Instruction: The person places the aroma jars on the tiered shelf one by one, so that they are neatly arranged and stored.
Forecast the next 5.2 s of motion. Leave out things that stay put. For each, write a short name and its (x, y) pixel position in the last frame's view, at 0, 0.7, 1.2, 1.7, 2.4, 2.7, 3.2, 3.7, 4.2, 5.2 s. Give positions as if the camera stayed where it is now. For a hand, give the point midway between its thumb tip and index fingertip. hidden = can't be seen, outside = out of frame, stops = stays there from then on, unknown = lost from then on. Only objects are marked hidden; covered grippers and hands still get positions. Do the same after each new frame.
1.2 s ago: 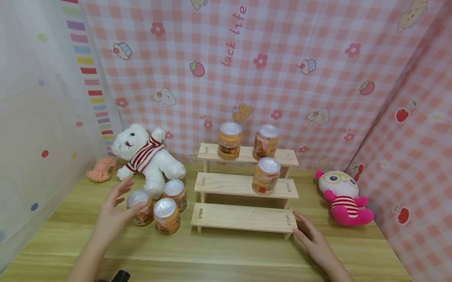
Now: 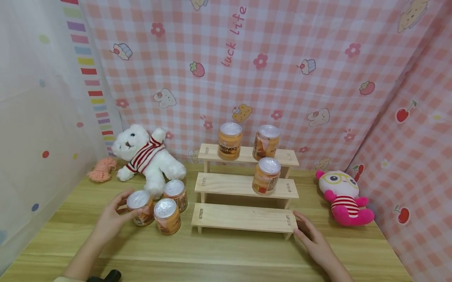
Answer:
orange aroma jar with silver lid: (141, 208) (138, 209) (134, 201) (143, 186) (177, 175) (194, 173) (217, 173) (226, 173) stops
left hand: (141, 196) (139, 197) (135, 190) (143, 174) (177, 163) (194, 162) (218, 160) (228, 159) (228, 160) (205, 178)

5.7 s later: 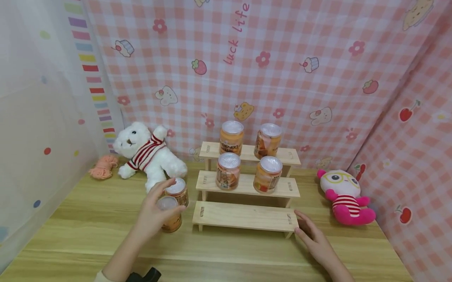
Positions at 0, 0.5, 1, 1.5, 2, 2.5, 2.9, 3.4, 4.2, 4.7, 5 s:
orange aroma jar with silver lid: (169, 215) (169, 215) (169, 214) (169, 215) (166, 213) (168, 208) (184, 209) (209, 209) (249, 212) (262, 212) (266, 212)
left hand: (183, 189) (173, 199) (171, 203) (169, 203) (167, 201) (170, 196) (185, 197) (210, 198) (249, 200) (262, 199) (266, 199)

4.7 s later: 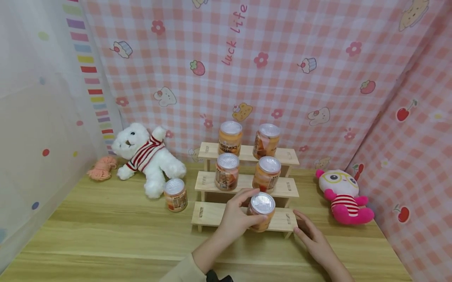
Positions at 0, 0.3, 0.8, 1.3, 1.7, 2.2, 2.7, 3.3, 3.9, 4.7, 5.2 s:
left hand: (261, 200) (265, 199) (267, 199) (263, 199) (242, 202) (215, 199) (182, 193) (173, 185) stops

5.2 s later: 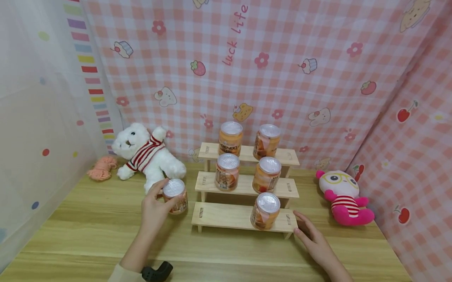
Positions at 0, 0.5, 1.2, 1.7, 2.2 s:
orange aroma jar with silver lid: (175, 197) (178, 199) (201, 204) (214, 206) (223, 207)
left hand: (176, 185) (179, 186) (202, 192) (217, 195) (226, 195)

